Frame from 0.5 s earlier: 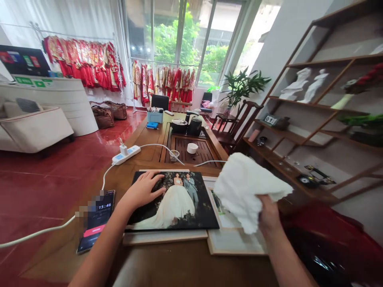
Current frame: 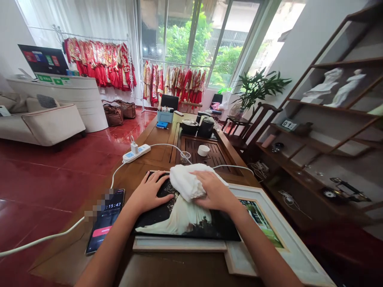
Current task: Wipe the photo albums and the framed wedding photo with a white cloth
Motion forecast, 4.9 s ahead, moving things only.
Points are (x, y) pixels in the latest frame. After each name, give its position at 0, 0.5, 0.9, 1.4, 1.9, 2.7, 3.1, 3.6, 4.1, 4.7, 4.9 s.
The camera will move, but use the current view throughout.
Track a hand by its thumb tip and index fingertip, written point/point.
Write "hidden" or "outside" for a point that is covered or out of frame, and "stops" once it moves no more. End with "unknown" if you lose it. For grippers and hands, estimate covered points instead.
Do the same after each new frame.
white cloth: (193, 181) (191, 192) (182, 226) (200, 192) (178, 222) (176, 225) (198, 194) (190, 221) (209, 192) (188, 213) (189, 207)
left hand: (173, 196)/(174, 178) (168, 193)/(170, 175) (165, 185)/(169, 174) (166, 186)/(169, 174) unknown
right hand: (194, 198)/(187, 177) (191, 223)/(184, 192) (197, 284)/(182, 239) (195, 212)/(191, 178) (186, 265)/(166, 222) (185, 268)/(165, 226) (202, 211)/(191, 189) (198, 260)/(182, 221) (204, 205)/(199, 179) (185, 243)/(170, 202) (189, 228)/(175, 195)

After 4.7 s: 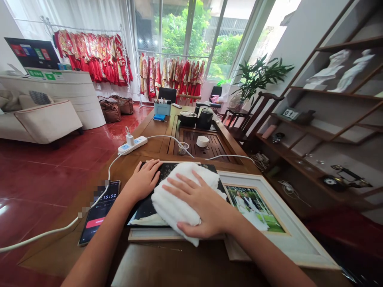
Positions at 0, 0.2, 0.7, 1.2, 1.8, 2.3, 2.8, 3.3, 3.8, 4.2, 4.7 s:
white cloth: (184, 199) (186, 194) (192, 186) (185, 193) (188, 190) (192, 185) (185, 198) (187, 192) (199, 179) (178, 207) (207, 176)
right hand: (182, 230)/(165, 188) (186, 215)/(171, 182) (189, 205)/(178, 175) (188, 213)/(171, 183) (189, 211)/(174, 180) (192, 201)/(179, 174) (186, 221)/(167, 189) (188, 211)/(172, 182) (197, 192)/(187, 166) (182, 238)/(157, 201) (203, 185)/(195, 164)

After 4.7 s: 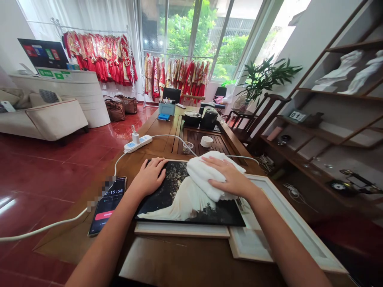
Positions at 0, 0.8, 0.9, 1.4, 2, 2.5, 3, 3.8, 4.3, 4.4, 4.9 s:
white cloth: (212, 174) (190, 194) (200, 182) (195, 188) (205, 177) (185, 201) (208, 174) (191, 187) (197, 188) (188, 201) (207, 176)
right hand: (208, 182)/(200, 162) (199, 214)/(176, 187) (204, 197)/(187, 174) (198, 208)/(181, 180) (200, 187)/(192, 164) (186, 229)/(168, 191) (203, 184)/(197, 161) (194, 207)/(179, 178) (197, 205)/(184, 176) (191, 228)/(171, 193) (204, 185)/(197, 163)

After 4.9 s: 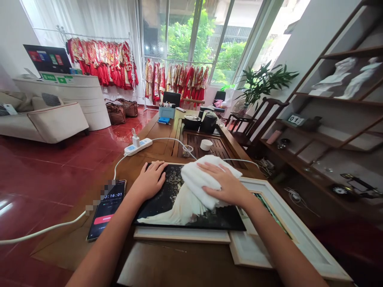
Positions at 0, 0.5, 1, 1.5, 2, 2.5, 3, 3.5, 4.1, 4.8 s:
white cloth: (207, 179) (196, 190) (200, 184) (197, 186) (191, 193) (205, 181) (188, 205) (205, 182) (194, 199) (192, 210)
left hand: (165, 174)/(169, 165) (165, 174)/(170, 165) (165, 174)/(170, 165) (165, 174)/(170, 165) (165, 174)/(169, 165) (171, 178)/(176, 171) stops
right hand: (204, 189)/(197, 167) (197, 209)/(182, 179) (198, 196)/(188, 171) (198, 203)/(184, 176) (195, 213)/(177, 185) (204, 192)/(194, 169) (197, 232)/(171, 201) (206, 196)/(194, 175) (206, 220)/(182, 195) (203, 239)/(175, 204)

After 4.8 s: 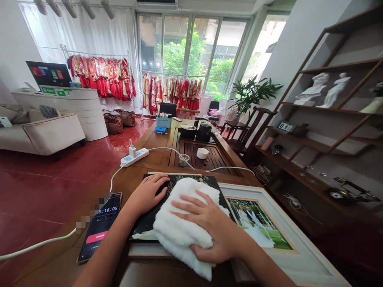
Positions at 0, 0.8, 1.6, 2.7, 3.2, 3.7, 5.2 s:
white cloth: (188, 222) (194, 220) (193, 217) (205, 207) (205, 206) (205, 209) (215, 195)
right hand: (199, 254)/(170, 217) (203, 249)/(178, 212) (205, 242)/(181, 209) (209, 225)/(194, 195) (209, 224)/(194, 196) (210, 224)/(194, 196) (211, 207)/(204, 183)

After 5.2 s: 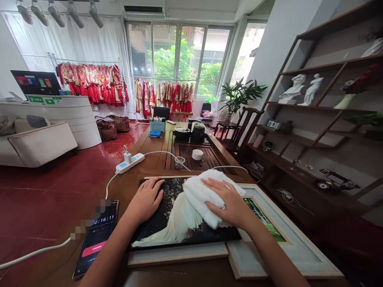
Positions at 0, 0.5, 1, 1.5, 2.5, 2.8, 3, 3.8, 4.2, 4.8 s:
white cloth: (209, 195) (188, 222) (202, 202) (197, 210) (209, 193) (200, 201) (185, 216) (192, 202) (187, 210) (189, 222)
right hand: (206, 206)/(199, 184) (195, 249)/(172, 214) (200, 217)/(189, 191) (203, 228)/(186, 201) (205, 202)/(199, 182) (196, 215)/(187, 191) (186, 240)/(170, 207) (190, 219)/(180, 193) (191, 229)/(175, 201) (196, 246)/(176, 211)

